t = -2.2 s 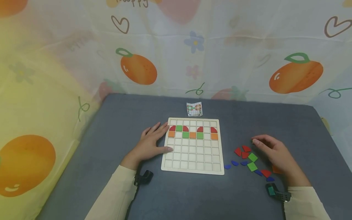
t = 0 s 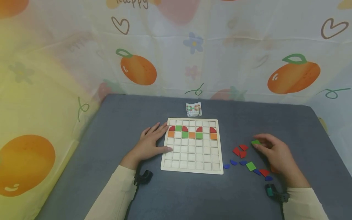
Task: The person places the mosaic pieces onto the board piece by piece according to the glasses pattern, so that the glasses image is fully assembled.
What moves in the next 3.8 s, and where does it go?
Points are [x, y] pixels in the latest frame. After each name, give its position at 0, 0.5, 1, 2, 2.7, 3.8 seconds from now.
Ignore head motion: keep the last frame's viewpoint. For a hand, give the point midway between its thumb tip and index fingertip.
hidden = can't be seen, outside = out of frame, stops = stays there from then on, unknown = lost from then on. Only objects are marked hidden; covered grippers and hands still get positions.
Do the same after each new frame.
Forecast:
green square tile: [256, 142] [234, 144] [205, 143] [177, 140] stops
right hand: [249, 142] [228, 142] [201, 143] [174, 141] [181, 142] [238, 139]

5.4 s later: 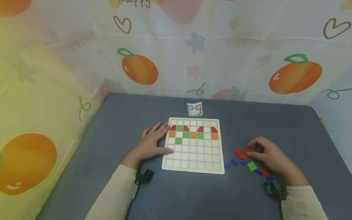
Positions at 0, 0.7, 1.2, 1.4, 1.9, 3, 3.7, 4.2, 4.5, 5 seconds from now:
red quarter-circle tile: [247, 150] [231, 142] [195, 143] [184, 143] [170, 139] stops
right hand: [242, 151] [225, 142] [193, 145] [182, 144] [169, 139] [169, 139] [180, 134] [205, 132] [223, 130] [239, 133]

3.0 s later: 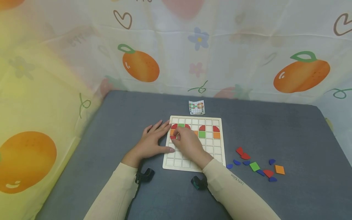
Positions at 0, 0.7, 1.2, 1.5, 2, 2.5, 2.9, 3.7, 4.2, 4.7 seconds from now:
red quarter-circle tile: [240, 150] [240, 150] [240, 150] [240, 150] [240, 150] [240, 150] [242, 149] [229, 150] [231, 151] [225, 146]
right hand: [170, 138] [181, 133] [207, 131] [226, 130] [242, 133] [234, 148] [236, 149] [226, 148] [225, 151] [218, 146]

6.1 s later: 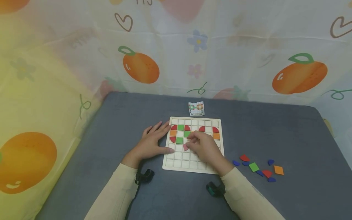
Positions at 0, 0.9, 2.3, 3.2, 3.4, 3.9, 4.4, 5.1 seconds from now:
right hand: [183, 142] [182, 141] [200, 133] [243, 134] [246, 137] [248, 145] [260, 146] [268, 159]

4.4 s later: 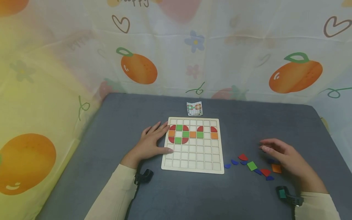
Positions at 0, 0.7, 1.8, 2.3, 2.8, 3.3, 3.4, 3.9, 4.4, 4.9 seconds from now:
orange square tile: [277, 168] [276, 167] [260, 144] [247, 142] [221, 134] [211, 128] [210, 127] [209, 127] stops
right hand: [257, 145] [266, 158] [253, 144] [240, 141] [218, 133] [206, 128] [205, 128] [204, 127] [205, 126] [206, 129]

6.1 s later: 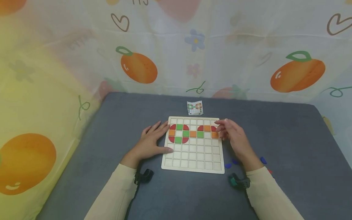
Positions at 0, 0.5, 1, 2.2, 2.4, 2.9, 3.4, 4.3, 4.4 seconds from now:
green square tile: [254, 165] [254, 165] [254, 165] [251, 159] [251, 156] [253, 149] [245, 144] [211, 141] [210, 141]
right hand: [216, 122] [241, 128] [246, 141] [243, 158] [245, 157] [244, 148] [238, 143] [206, 141] [205, 140]

